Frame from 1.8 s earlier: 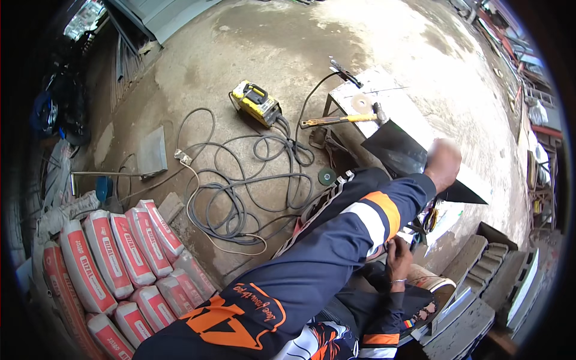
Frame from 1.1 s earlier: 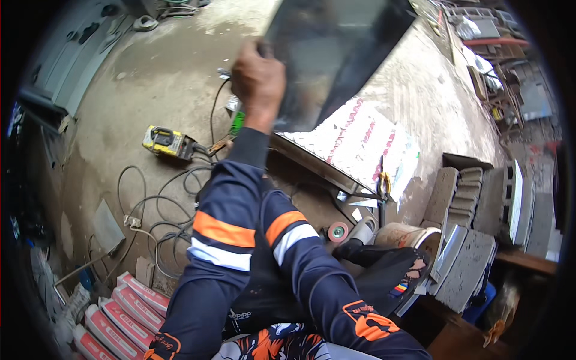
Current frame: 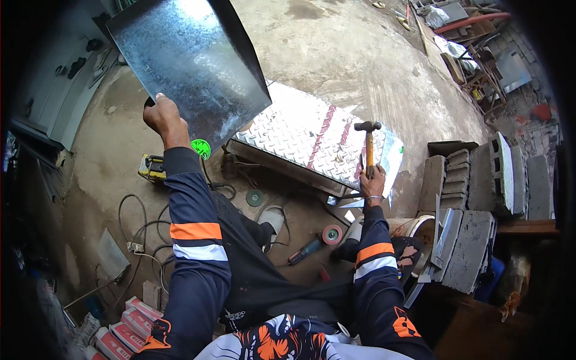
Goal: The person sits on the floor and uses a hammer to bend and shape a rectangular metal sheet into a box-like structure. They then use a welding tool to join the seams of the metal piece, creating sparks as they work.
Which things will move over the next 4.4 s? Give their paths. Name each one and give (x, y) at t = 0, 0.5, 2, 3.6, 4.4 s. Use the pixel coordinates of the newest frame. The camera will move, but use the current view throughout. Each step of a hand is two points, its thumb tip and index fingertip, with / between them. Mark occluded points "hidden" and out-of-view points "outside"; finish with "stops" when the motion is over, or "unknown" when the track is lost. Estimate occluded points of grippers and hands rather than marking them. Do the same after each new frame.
galvanized metal sheet with folded edges: (191, 70) (247, 57) (385, 170) (337, 168) (350, 175)
ball-peen hammer with yellow handle: (369, 153) (325, 148) (405, 205) (426, 207) (394, 190)
yellow-handled tin snips: (364, 169) (308, 154) hidden hidden (311, 152)
left hand: (159, 94)/(157, 91) (200, 72)/(201, 67) (374, 146)/(389, 132) (320, 149)/(321, 135) (344, 198)/(349, 156)
right hand: (362, 171)/(369, 167) (311, 155)/(314, 157) (395, 215)/(408, 206) (412, 224)/(422, 214) (376, 202)/(380, 190)

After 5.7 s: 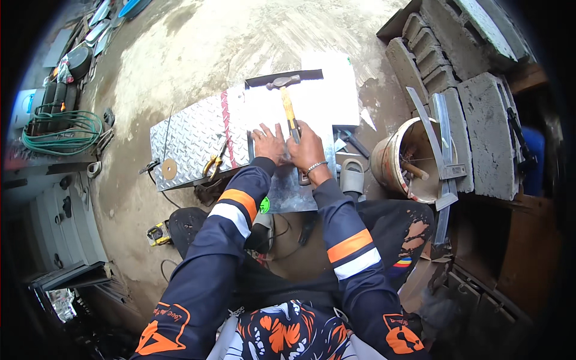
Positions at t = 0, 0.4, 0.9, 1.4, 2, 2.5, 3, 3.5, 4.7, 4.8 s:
ball-peen hammer with yellow handle: (292, 121) (281, 121) (279, 120) (290, 121) (306, 116) (325, 144) (286, 103) (292, 99) (289, 105) (289, 105)
left hand: (288, 155)/(276, 123) (287, 157)/(278, 122) (291, 162)/(281, 125) (303, 164)/(285, 122) (307, 165)/(289, 125) (297, 153)/(269, 114) (299, 150)/(270, 113) (301, 149)/(275, 111) unknown
right hand: (292, 137)/(297, 122) (284, 137)/(289, 123) (286, 132)/(290, 115) (295, 132)/(296, 120) (311, 129)/(313, 111) (325, 168)/(333, 142) (302, 118)/(307, 107) (312, 107)/(320, 106) (308, 116)/(311, 112) (309, 113)/(312, 109)

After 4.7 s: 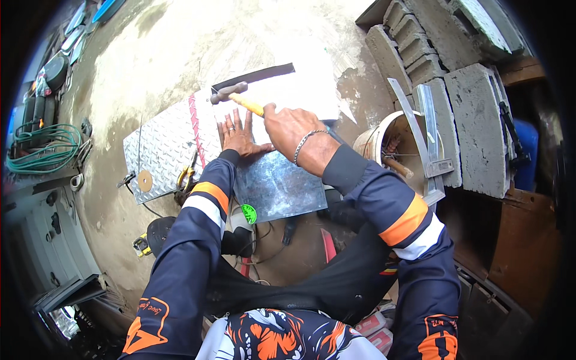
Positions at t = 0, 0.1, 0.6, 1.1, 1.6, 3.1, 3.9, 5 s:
galvanized metal sheet with folded edges: (270, 142) (270, 142) (269, 140) (269, 138) (258, 136) hidden hidden hidden
ball-peen hammer with yellow handle: (256, 109) (257, 108) (259, 96) (266, 115) (295, 146) (356, 186) (355, 147) (345, 124)
right hand: (278, 120)/(282, 114) (279, 116)/(283, 111) (281, 109)/(286, 103) (282, 134)/(292, 126) (307, 173)/(316, 169) (358, 193)/(350, 189) (355, 144)/(342, 145) (346, 120)/(335, 123)

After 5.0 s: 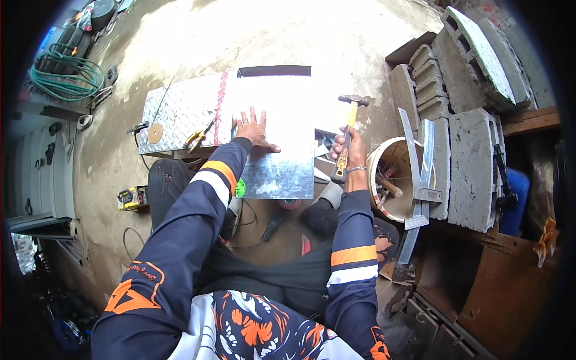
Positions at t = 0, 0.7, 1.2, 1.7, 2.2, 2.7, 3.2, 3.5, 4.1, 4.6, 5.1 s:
galvanized metal sheet with folded edges: hidden hidden (272, 131) (270, 132) (272, 131) (277, 130) (285, 130) (283, 129) stops
ball-peen hammer with yellow handle: (348, 131) (352, 178) (349, 165) (313, 134) (286, 101) (308, 89) (323, 83) (264, 90) (274, 83) (296, 96) (288, 154)
right hand: (350, 128)/(340, 129) (354, 175)/(342, 174) (353, 160)/(341, 159) (307, 155)/(314, 144) (300, 122)/(299, 102) (308, 110)/(305, 91) (314, 102)/(313, 87) (274, 110)/(271, 91) (285, 104)/(285, 86) (305, 124)/(305, 103) (295, 183)/(296, 160)

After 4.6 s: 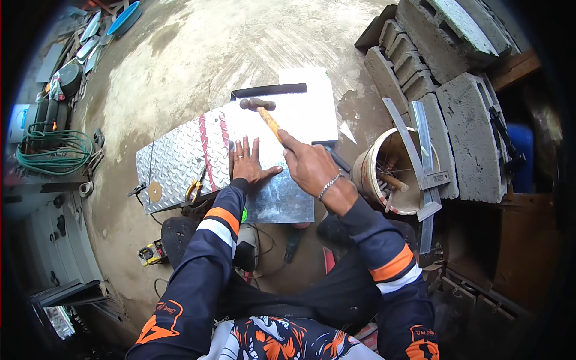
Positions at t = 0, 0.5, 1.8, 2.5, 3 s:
ball-peen hammer with yellow handle: (274, 128) (284, 186) (264, 190) (272, 173) (281, 185)
right hand: (291, 154)/(285, 131) (298, 213)/(293, 189) (294, 213)/(286, 193) (296, 200)/(286, 175) (296, 207)/(291, 187)

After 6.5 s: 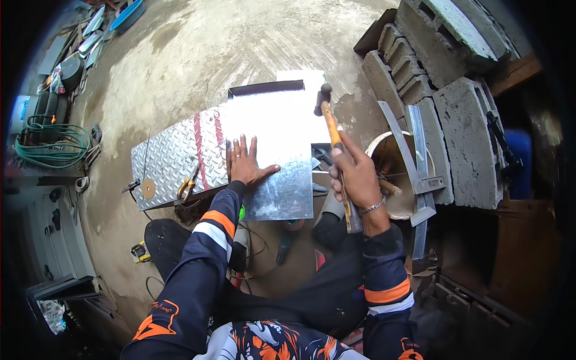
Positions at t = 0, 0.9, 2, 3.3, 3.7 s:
galvanized metal sheet with folded edges: (269, 150) hidden (263, 147) (209, 148) (208, 145)
ball-peen hammer with yellow handle: (336, 144) (320, 181) (360, 162) (333, 156) (317, 152)
right hand: (335, 154)/(334, 133) (318, 176)/(318, 173) (362, 149)/(358, 150) (331, 151)/(329, 150) (318, 156)/(316, 145)

